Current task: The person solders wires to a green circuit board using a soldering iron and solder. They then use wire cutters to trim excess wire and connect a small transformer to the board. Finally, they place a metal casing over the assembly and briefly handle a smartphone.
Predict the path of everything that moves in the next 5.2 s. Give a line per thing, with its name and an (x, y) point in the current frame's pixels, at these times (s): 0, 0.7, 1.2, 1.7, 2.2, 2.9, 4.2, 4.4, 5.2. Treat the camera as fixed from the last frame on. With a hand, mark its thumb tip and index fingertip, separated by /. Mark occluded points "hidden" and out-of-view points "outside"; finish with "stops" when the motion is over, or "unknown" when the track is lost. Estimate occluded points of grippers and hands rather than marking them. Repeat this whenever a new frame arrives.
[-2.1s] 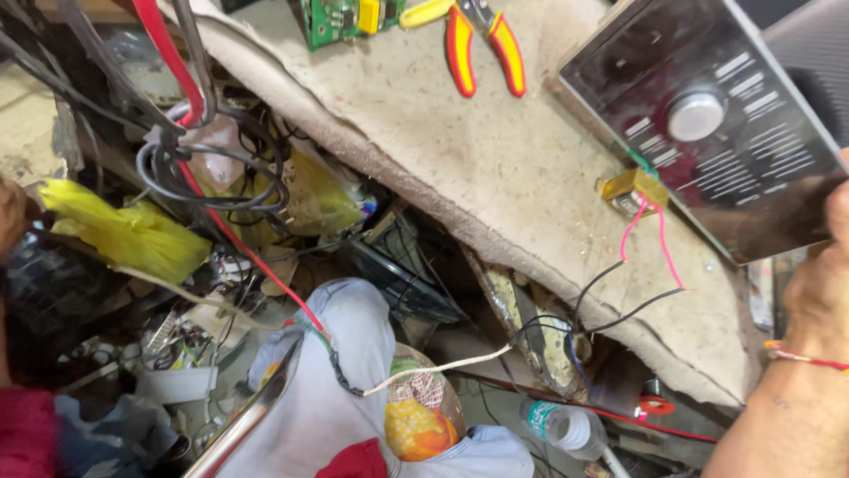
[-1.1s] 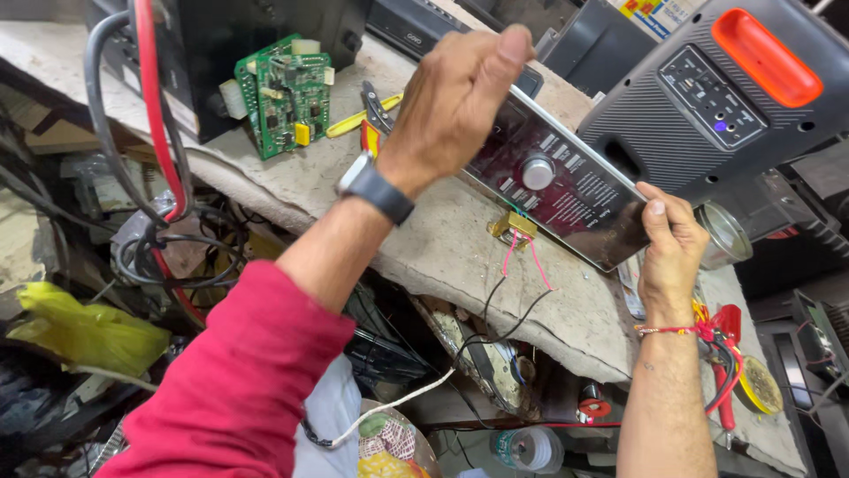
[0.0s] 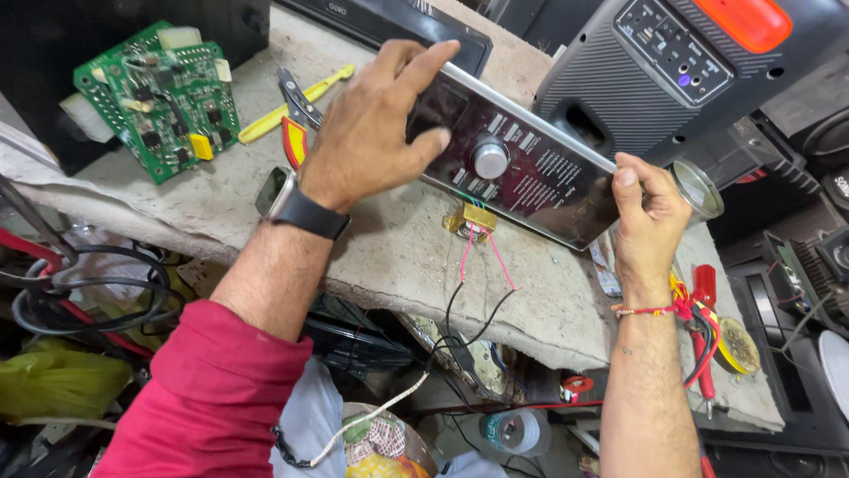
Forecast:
left hand: (440, 134)/(445, 41) (450, 173)/(431, 27) (477, 125)/(436, 49) (482, 120)/(433, 61) (485, 159)/(432, 47) (457, 162)/(414, 41) outside outside outside

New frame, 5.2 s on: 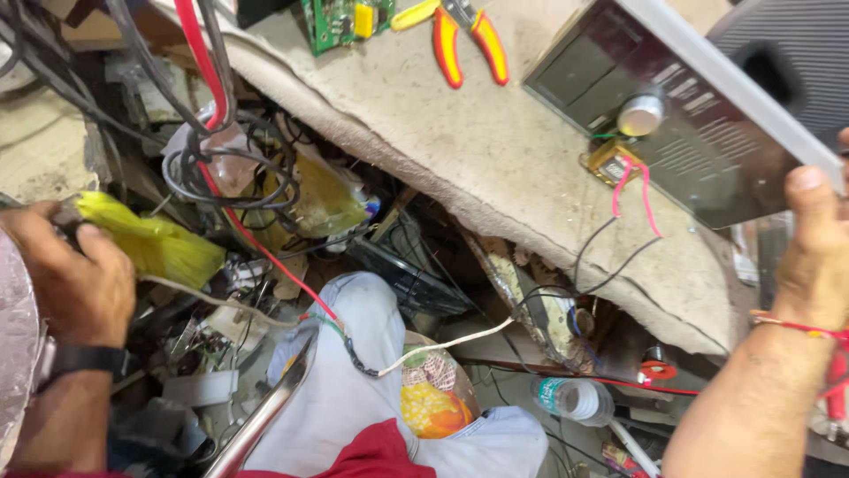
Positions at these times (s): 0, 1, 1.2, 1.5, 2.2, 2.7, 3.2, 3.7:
smartphone in beige case: hidden hidden hidden (375, 379) (392, 329) (262, 344) (244, 354) (252, 340)
left hand: (92, 235)/(67, 215) (378, 424)/(376, 368) (371, 430)/(414, 380) (250, 334)/(452, 331) (273, 285)/(449, 292) (148, 310)/(311, 285) (133, 315)/(292, 297) (147, 309)/(297, 296)

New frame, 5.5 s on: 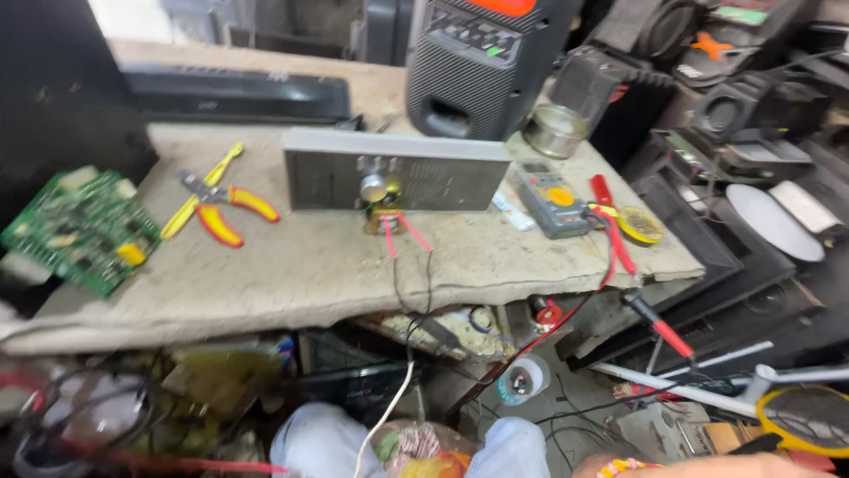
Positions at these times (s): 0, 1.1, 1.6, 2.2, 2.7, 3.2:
left hand: outside/(173, 443) outside/(164, 388) outside/(181, 386) outside/(194, 385) outside/(187, 391) outside/(170, 390)
right hand: outside/(584, 450) (229, 395)/(187, 423) (202, 400)/(175, 442) (211, 387)/(198, 433) (232, 398)/(196, 411) outside/(237, 419)

